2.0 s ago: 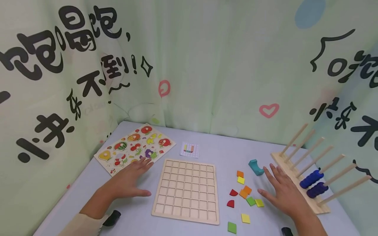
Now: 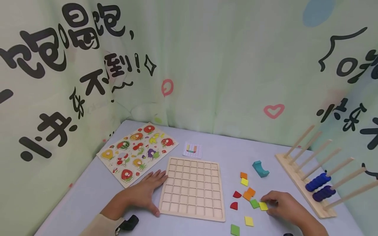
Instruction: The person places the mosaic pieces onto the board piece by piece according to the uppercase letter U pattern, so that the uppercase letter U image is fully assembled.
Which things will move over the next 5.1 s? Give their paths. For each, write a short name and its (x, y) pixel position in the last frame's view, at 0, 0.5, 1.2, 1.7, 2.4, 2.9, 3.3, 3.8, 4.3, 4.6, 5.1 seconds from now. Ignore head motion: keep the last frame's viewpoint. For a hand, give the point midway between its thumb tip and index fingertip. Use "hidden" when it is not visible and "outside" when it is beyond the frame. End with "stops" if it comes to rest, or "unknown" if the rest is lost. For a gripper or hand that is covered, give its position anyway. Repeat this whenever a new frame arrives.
yellow square mosaic tile: (263, 206) (263, 204) (248, 189) (228, 183) (206, 177) (196, 173) (188, 170) (182, 168) stops
right hand: (266, 205) (265, 204) (250, 191) (232, 183) (210, 175) (201, 171) (193, 169) (187, 167) stops

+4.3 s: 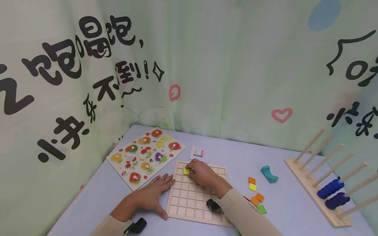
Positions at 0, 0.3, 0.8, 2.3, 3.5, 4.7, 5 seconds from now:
right hand: (192, 170) (191, 170) (191, 171) (227, 179) (255, 187) (249, 187) (247, 186)

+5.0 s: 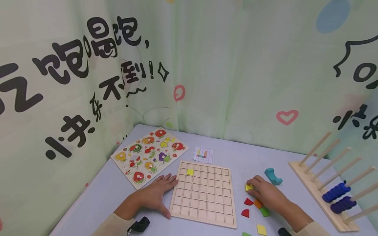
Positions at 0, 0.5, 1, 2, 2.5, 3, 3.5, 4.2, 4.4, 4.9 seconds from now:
yellow square mosaic tile: (249, 187) (242, 186) (232, 184) (211, 181) (204, 179) (195, 178) (191, 177) stops
right hand: (250, 189) (243, 186) (233, 184) (214, 181) (207, 179) (198, 178) (194, 177) stops

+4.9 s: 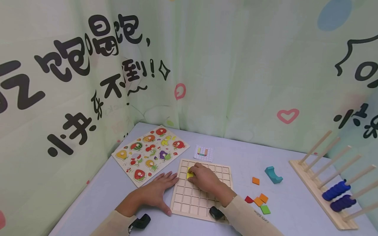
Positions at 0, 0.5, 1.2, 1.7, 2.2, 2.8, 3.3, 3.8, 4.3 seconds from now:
right hand: (193, 175) (193, 175) (197, 175) (212, 182) (232, 193) (245, 212) (247, 218) stops

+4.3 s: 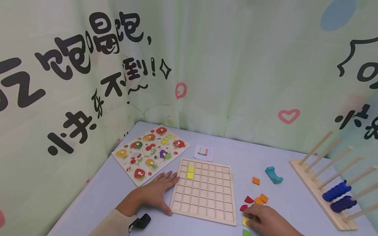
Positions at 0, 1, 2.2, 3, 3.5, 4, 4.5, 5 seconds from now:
yellow square mosaic tile: (246, 222) (244, 215) (223, 201) (210, 194) (203, 189) (198, 187) (193, 183) (190, 182)
right hand: (248, 219) (246, 217) (225, 200) (213, 193) (206, 189) (202, 186) (196, 183) (193, 181)

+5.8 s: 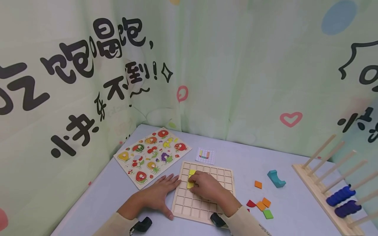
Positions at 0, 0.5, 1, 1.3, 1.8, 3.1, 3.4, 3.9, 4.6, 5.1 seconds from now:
red quarter-circle mosaic tile: hidden hidden hidden hidden (245, 213) (245, 210) (245, 212) (245, 212) (238, 203) (228, 199)
right hand: (194, 184) (195, 184) (202, 187) (210, 189) (229, 194) (246, 209) (249, 211) (248, 213) (240, 203) (230, 199)

